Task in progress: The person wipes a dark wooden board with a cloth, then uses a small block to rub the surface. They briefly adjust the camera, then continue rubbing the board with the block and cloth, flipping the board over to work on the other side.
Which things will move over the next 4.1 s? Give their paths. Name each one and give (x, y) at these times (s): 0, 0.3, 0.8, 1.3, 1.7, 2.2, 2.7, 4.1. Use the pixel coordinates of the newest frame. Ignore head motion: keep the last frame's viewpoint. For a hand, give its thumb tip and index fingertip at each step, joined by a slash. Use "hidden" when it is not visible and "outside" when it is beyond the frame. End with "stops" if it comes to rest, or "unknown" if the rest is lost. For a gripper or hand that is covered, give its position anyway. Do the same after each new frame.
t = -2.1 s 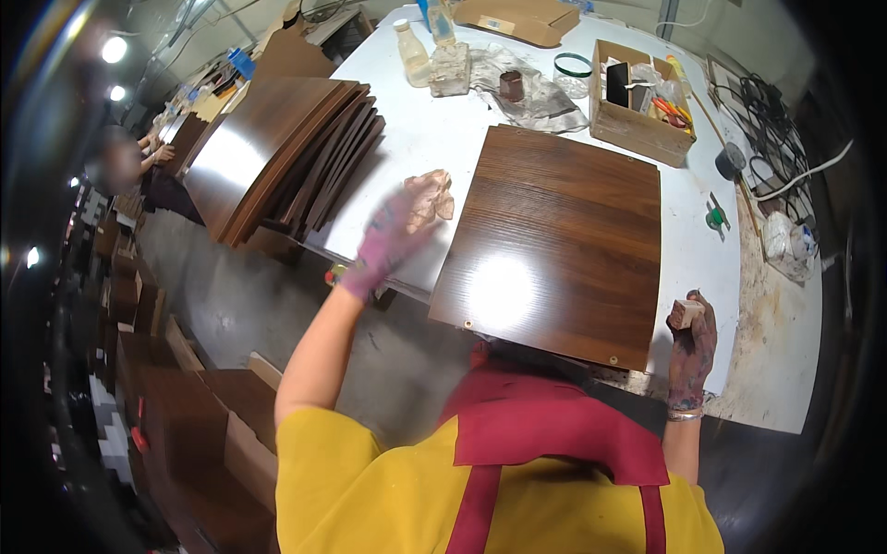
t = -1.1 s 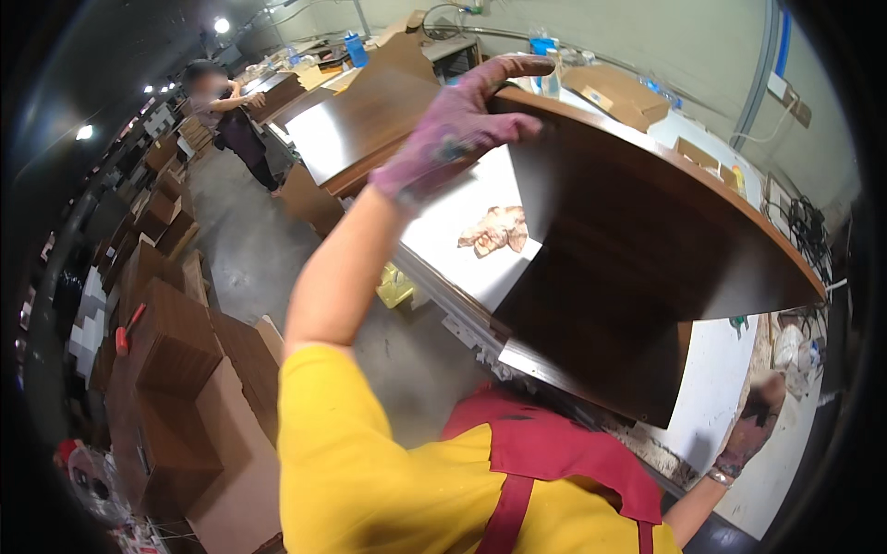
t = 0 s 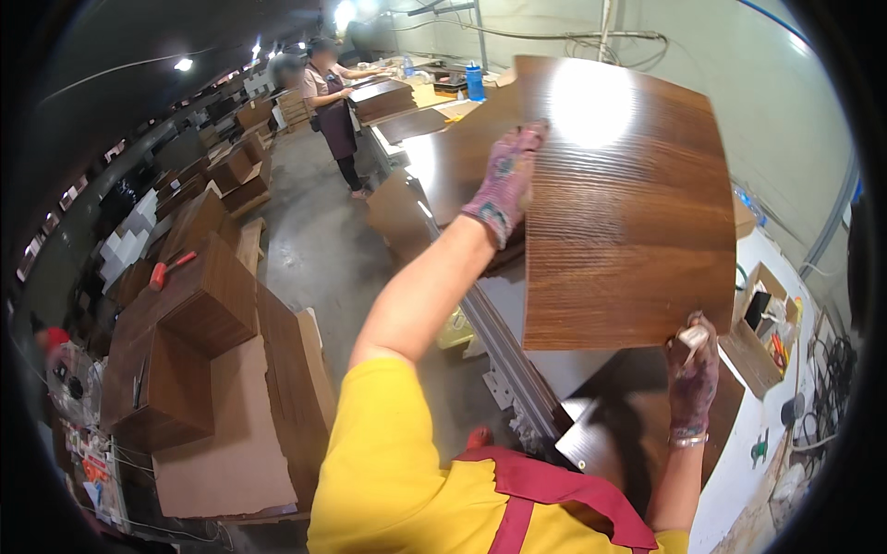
dark wooden board: (626, 208) (519, 183) (495, 183) (508, 170) stops
dark wooden board: (644, 422) (644, 422) (644, 422) (644, 422) (671, 414) (677, 417) (659, 424) (651, 423)
crumpled beige cloth: (581, 318) (581, 318) (581, 318) (581, 318) (588, 315) (704, 332) (720, 430) (670, 389)
small sanding block: (692, 339) (603, 239) (531, 208) (691, 367) (703, 488) (701, 500) (696, 518) (684, 302)
left hand: (538, 132)/(547, 133) (446, 132)/(453, 139) (415, 160)/(419, 156) (461, 210)/(471, 184) (590, 323)/(598, 302) (711, 342)/(715, 330) (715, 428)/(731, 427) (676, 404)/(688, 391)
right hand: (698, 345)/(690, 320) (618, 237)/(604, 220) (539, 201)/(530, 197) (684, 381)/(685, 367) (713, 494)/(711, 478) (713, 506)/(711, 490) (695, 505)/(696, 502) (681, 297)/(679, 297)

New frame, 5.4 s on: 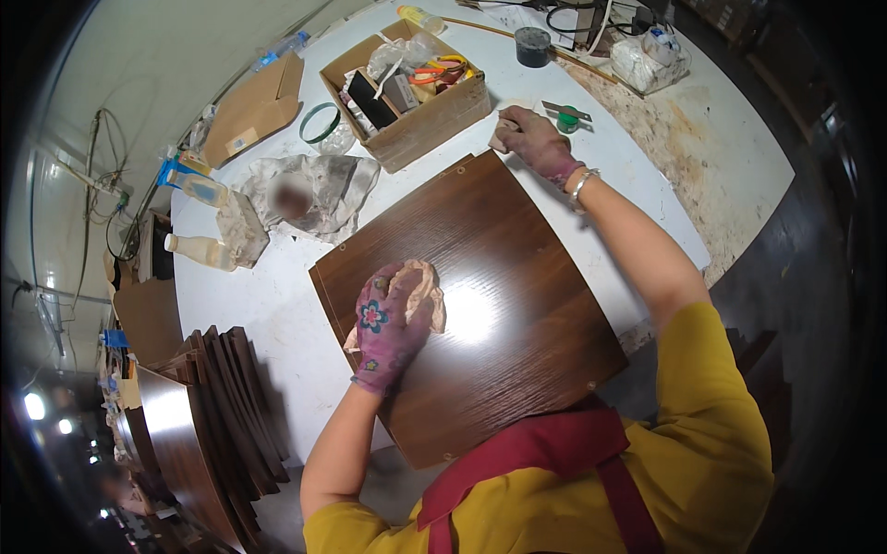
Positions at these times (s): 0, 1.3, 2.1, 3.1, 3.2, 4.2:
crumpled beige cloth: (419, 294) (416, 286) (421, 284) (426, 288) (430, 298) (494, 363)
small sanding block: (503, 134) (646, 377) (637, 374) (460, 364) (442, 361) (363, 401)
left hand: (422, 302)/(416, 273) (423, 286)/(412, 256) (423, 285)/(412, 253) (443, 294)/(429, 268) (460, 308)/(447, 280) (511, 358)/(495, 333)
right hand: (502, 130)/(504, 124) (648, 375)/(652, 366) (628, 374)/(649, 357) (475, 377)/(452, 337) (455, 375)/(426, 339) (369, 409)/(354, 409)

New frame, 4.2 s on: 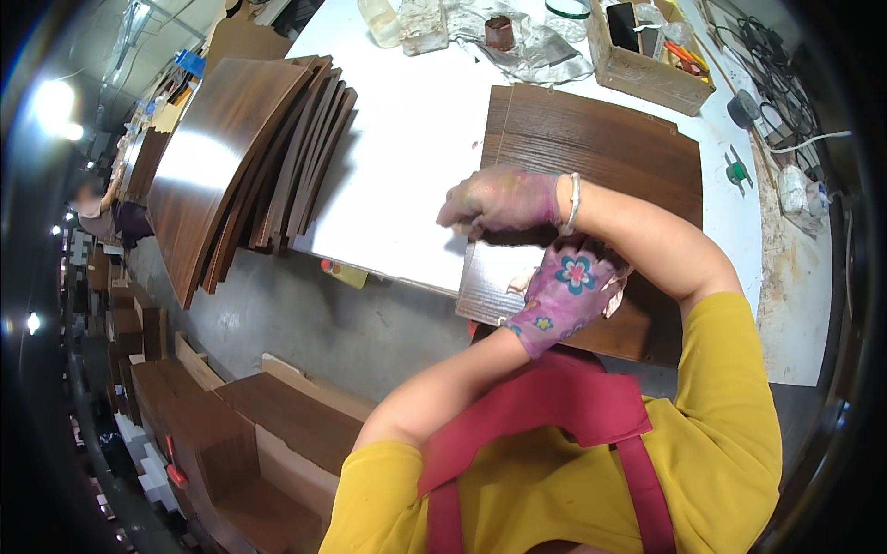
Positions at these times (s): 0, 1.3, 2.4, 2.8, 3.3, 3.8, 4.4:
crumpled beige cloth: (596, 281) (606, 195) (594, 185) (595, 186) (596, 182) (595, 180) (662, 231)
small sanding block: (467, 222) (724, 166) (691, 127) (713, 134) (713, 240) (713, 237) (681, 315)
left hand: (615, 287)/(615, 258) (603, 209)/(611, 177) (593, 191)/(600, 163) (597, 189)/(600, 161) (598, 187)/(601, 159) (597, 186)/(602, 159) (656, 238)/(672, 215)
right hand: (469, 232)/(448, 223) (722, 158)/(722, 150) (690, 123)/(688, 124) (714, 132)/(708, 127) (711, 237)/(714, 225) (708, 234)/(718, 222) (692, 311)/(688, 287)

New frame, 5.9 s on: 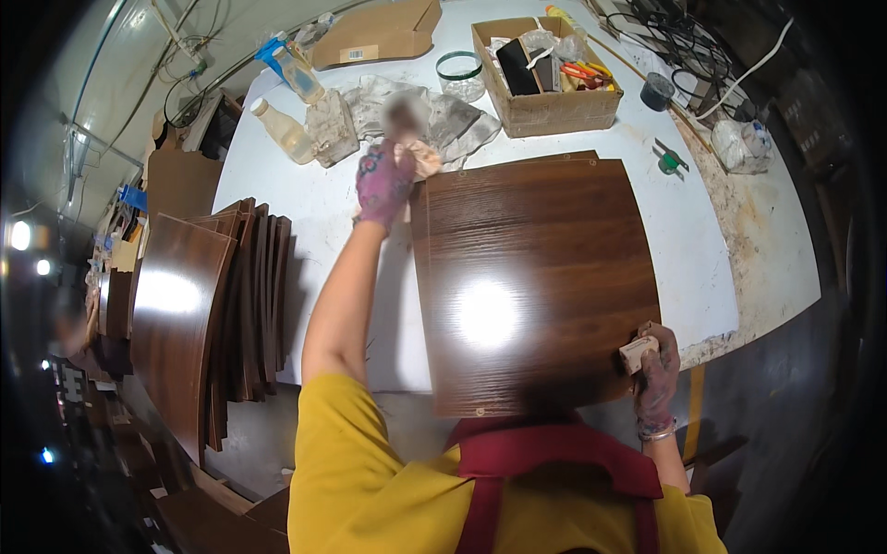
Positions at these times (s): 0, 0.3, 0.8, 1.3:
crumpled beige cloth: (414, 159) (422, 163) (466, 255) (578, 406)
small sanding block: (638, 353) (633, 352) (635, 343) (635, 334)
left hand: (414, 162)/(402, 154) (424, 169)/(412, 152) (460, 264)/(465, 237) (570, 418)/(589, 388)
right hand: (648, 354)/(646, 329) (643, 357)/(641, 331) (646, 343)/(644, 319) (656, 329)/(637, 308)

